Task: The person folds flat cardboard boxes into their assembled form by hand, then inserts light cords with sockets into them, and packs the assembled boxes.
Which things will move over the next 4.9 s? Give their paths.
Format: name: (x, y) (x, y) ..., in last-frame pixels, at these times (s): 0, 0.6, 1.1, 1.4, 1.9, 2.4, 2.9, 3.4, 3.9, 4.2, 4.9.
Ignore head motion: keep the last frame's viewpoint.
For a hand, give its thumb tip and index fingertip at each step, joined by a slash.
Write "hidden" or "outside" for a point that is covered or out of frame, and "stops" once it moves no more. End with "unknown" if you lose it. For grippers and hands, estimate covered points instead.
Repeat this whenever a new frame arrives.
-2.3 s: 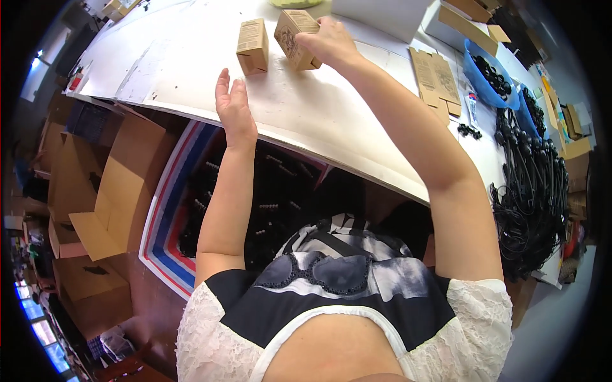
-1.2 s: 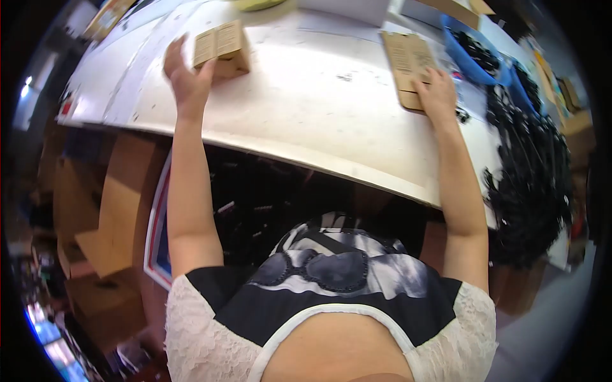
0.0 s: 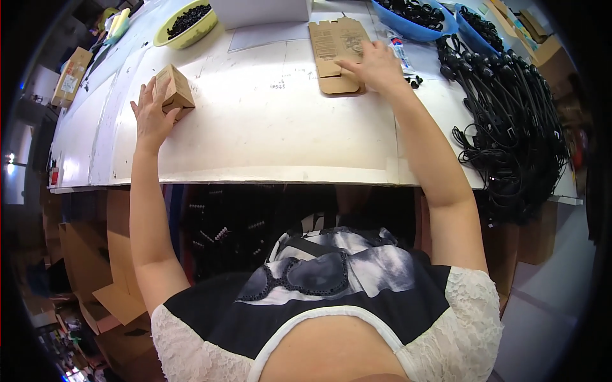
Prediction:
small closed brown cardboard box: (162, 92) (147, 99) stops
foldable brown spotlight carton: (339, 52) (342, 49) (341, 45) (359, 32) (359, 33) outside outside (370, 195) (364, 300) (259, 307) (233, 237)
left hand: (170, 106)/(169, 79) (314, 87)/(305, 67) (323, 58)/(330, 57) (323, 56)/(326, 56) (297, 46)/(297, 37) (252, 34)/(249, 30) (196, 5)/(198, 4) (264, 231)/(281, 150) (241, 247)/(344, 170) (239, 274)/(310, 144) (245, 242)/(311, 144)
right hand: (342, 64)/(365, 49) (326, 62)/(336, 43) (327, 63)/(339, 45) (322, 56)/(331, 53) (300, 46)/(316, 33) (306, 2)/outside outside (338, 111)/(340, 100) (342, 179)/(349, 170) (302, 172)/(308, 152) (315, 219)/(309, 202)

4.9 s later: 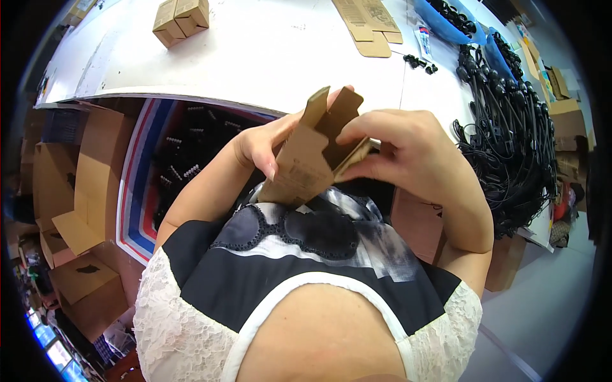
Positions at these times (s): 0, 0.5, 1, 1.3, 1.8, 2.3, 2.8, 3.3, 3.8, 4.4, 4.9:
foldable brown spotlight carton: (311, 153) (311, 137) (336, 124) (336, 121) (341, 134) (354, 147) (359, 143) (361, 141) (363, 136) (341, 128) (352, 140)
left hand: (276, 179)/(353, 102) (270, 144)/(352, 77) (318, 161)/(307, 58) (320, 152)/(324, 107) (322, 156)/(325, 109) (334, 171)/(342, 130) (339, 168)/(344, 127) (339, 164)/(350, 138) (341, 160)/(350, 132) (306, 93)/(303, 36) (316, 121)/(316, 60)
right hand: (356, 168)/(357, 149) (343, 136)/(351, 110) (347, 131)/(355, 103) (343, 144)/(348, 117) (386, 123)/(374, 108) (384, 139)/(375, 123) (382, 119)/(380, 105) (380, 125)/(385, 111) (382, 133)/(383, 114) (385, 94)/(376, 81) (344, 93)/(325, 107)

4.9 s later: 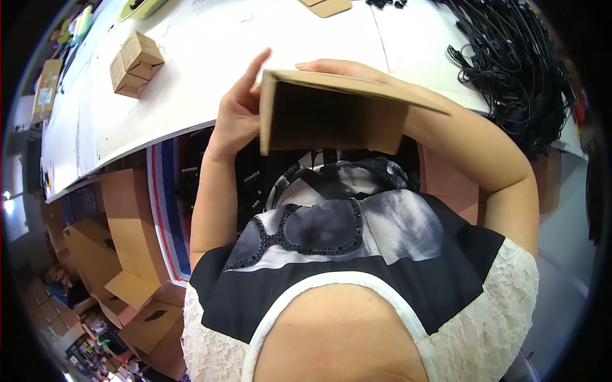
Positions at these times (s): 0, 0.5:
foldable brown spotlight carton: (335, 112) (313, 69)
left hand: (286, 109)/(262, 48) (277, 89)/(261, 51)
right hand: (302, 68)/(292, 91) (343, 94)/(334, 79)

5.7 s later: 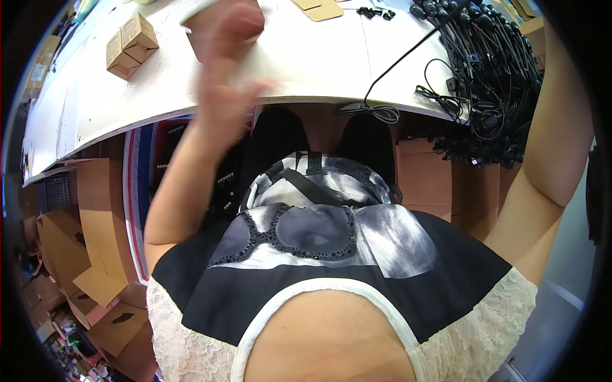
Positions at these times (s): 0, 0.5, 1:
foldable brown spotlight carton: (220, 33) (259, 59) (259, 59)
black light cord with socket: hidden (368, 72) (244, 38)
left hand: (277, 83)/(250, 9) (356, 125)/(375, 71) (172, 34)/(218, 8)

